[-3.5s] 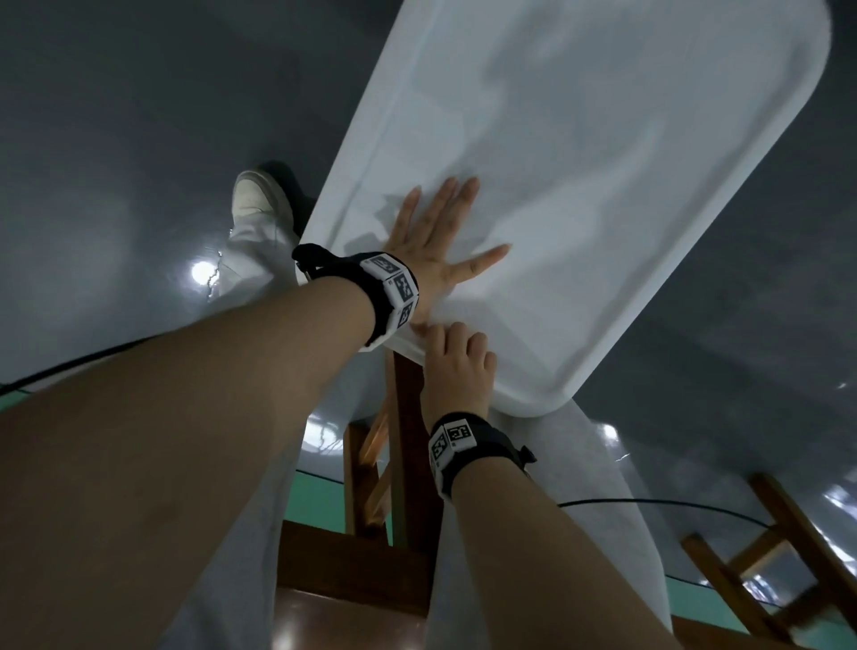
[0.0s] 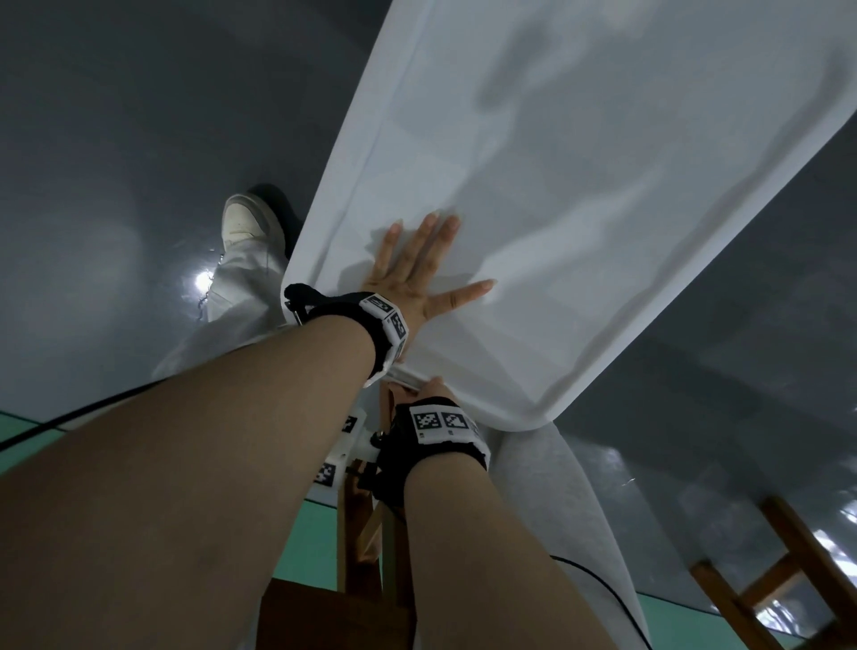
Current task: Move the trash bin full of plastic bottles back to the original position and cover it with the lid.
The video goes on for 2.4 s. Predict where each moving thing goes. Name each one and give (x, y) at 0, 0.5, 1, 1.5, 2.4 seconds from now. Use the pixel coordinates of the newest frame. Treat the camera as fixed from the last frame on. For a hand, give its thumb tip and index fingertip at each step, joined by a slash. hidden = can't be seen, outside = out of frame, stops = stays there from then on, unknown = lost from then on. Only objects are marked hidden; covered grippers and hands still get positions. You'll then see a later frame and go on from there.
left hand: (393, 360)/(490, 274) (435, 338)/(503, 266) (548, 257)/(635, 80) (544, 246)/(633, 76) (542, 240)/(636, 69)

